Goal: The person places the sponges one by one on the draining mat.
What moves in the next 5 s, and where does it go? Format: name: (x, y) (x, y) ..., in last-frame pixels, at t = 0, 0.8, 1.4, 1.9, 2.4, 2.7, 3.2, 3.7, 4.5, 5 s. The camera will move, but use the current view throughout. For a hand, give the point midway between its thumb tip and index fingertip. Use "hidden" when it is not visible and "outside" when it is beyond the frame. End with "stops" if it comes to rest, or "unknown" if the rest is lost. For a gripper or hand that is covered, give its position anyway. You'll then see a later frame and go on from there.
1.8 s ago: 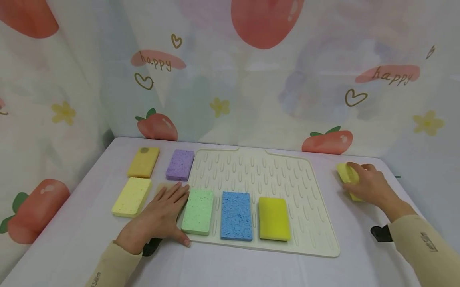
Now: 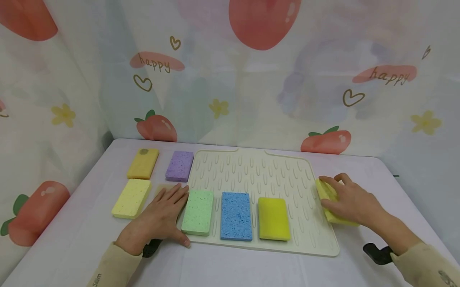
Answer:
speckled yellow sponge: (336, 201) (319, 215) (310, 222) stops
right hand: (329, 189) (313, 203) (304, 210) (301, 212) (313, 200) (321, 192) (324, 193) (315, 203) (323, 197) (322, 197)

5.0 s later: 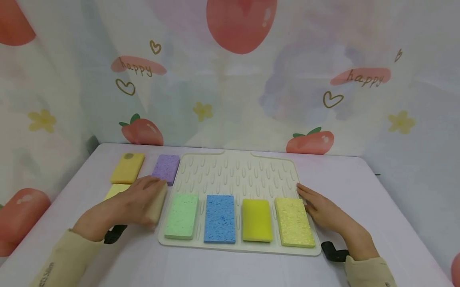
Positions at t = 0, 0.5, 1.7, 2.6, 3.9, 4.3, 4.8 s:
beige sponge: (150, 204) (164, 191) (209, 178) (248, 177) (282, 176) stops
left hand: (169, 202) (185, 190) (232, 185) (264, 183) (299, 179) (299, 180) (298, 184)

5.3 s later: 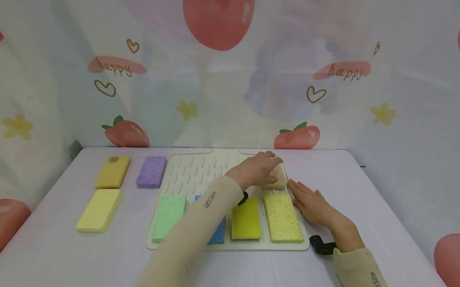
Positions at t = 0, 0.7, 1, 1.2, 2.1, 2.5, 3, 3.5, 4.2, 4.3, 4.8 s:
purple sponge: (152, 172) (152, 172) (152, 172) (152, 172) (152, 172) (152, 172) (152, 171) (152, 171) (166, 166) (169, 165) (186, 166)
left hand: (286, 171) (248, 160) (233, 159) (221, 157) (191, 161) (180, 166) (171, 168) (170, 167) (185, 163) (188, 165) (207, 166)

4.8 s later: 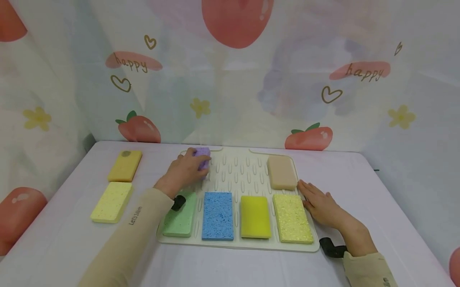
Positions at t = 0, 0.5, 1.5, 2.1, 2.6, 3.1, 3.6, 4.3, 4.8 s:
purple sponge: (198, 163) (212, 164) (234, 165) (247, 168) (250, 170) stops
left hand: (217, 163) (233, 167) (253, 170) (265, 174) (270, 176) (265, 180) (263, 176) (235, 167) (209, 171)

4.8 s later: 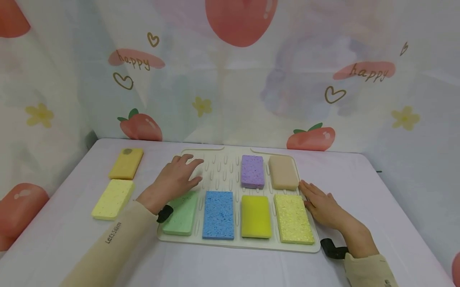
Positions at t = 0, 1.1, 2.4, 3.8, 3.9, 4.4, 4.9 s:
pale yellow sponge: (113, 199) hidden (115, 200) (150, 185) (151, 184) (164, 179) (180, 173)
left hand: (210, 170) (159, 183) (142, 196) (172, 179) (173, 179) (187, 177) (200, 173)

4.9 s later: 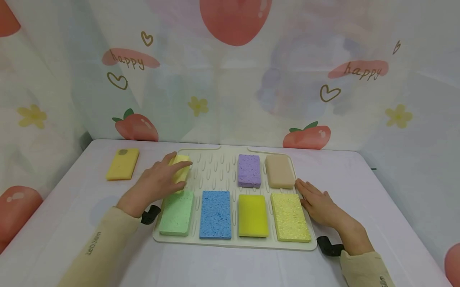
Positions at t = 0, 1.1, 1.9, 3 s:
pale yellow sponge: (176, 173) (204, 168) (215, 168) (217, 169)
left hand: (196, 173) (224, 167) (236, 166) (234, 161)

